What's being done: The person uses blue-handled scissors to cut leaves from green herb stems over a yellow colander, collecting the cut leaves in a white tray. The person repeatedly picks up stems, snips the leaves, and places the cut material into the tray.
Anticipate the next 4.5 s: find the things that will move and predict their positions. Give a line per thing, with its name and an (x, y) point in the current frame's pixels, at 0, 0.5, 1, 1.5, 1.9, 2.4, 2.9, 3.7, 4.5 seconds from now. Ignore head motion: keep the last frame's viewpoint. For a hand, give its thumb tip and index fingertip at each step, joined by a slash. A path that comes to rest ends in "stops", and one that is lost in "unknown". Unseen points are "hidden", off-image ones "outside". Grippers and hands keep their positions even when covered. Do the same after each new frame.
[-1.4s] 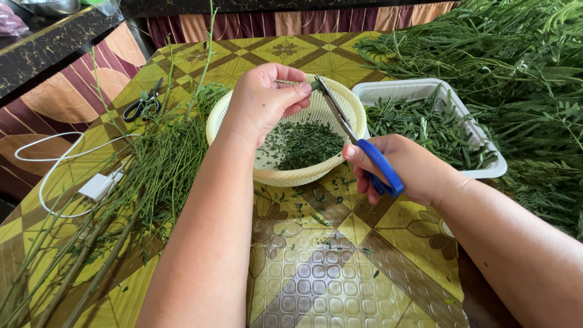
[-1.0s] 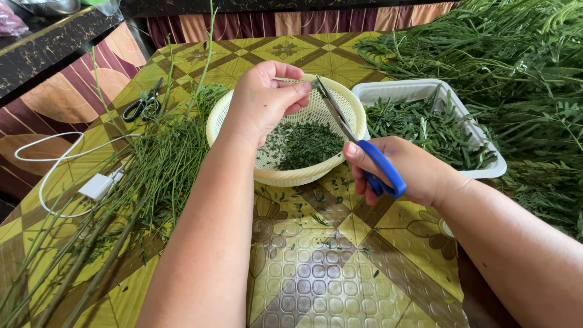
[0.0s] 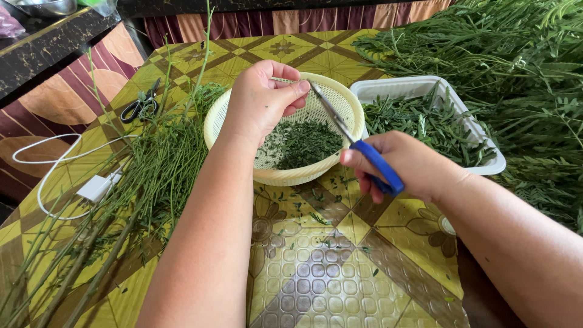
blue-handled scissors: (355, 143) (460, 65) (473, 56) (480, 48) (481, 47) (482, 48) (480, 51) (485, 49) (461, 50)
bunch of leafy green herb sprigs: hidden hidden hidden hidden (417, 107) (404, 120) (386, 141) (408, 94) (408, 80)
left hand: (305, 84)/(298, 78) (371, 116)/(376, 110) (428, 129)/(406, 122) (395, 111)/(391, 103) (424, 99)/(421, 105) (397, 126)/(400, 122) (373, 157)/(396, 141) (406, 97)/(409, 104) (404, 67)/(418, 69)
right hand: (339, 152)/(360, 179) (430, 78)/(441, 104) (441, 71)/(458, 99) (447, 63)/(465, 92) (447, 64)/(466, 92) (449, 64)/(469, 91) (444, 67)/(467, 95) (449, 64)/(467, 90) (426, 79)/(435, 78)

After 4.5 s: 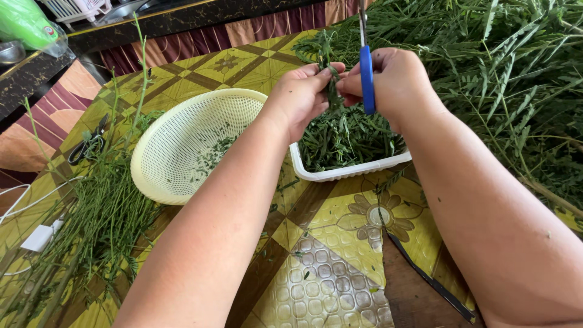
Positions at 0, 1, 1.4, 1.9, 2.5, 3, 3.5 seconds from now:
blue-handled scissors: (364, 48) (352, 61) (357, 74) (351, 128) (342, 132) stops
bunch of leafy green herb sprigs: (331, 82) (324, 88) (323, 96) (325, 118) hidden hidden hidden
left hand: (327, 70)/(342, 69) (321, 93)/(328, 102) (319, 108)/(318, 111) (329, 130)/(320, 114) (274, 158)/(235, 103) (273, 160)/(239, 112) (271, 158)/(238, 115)
right hand: (340, 80)/(351, 77) (329, 71)/(343, 91) (338, 88)/(360, 105) (359, 123)/(368, 120) (326, 159)/(350, 90) (322, 168)/(342, 101) (320, 168)/(338, 104)

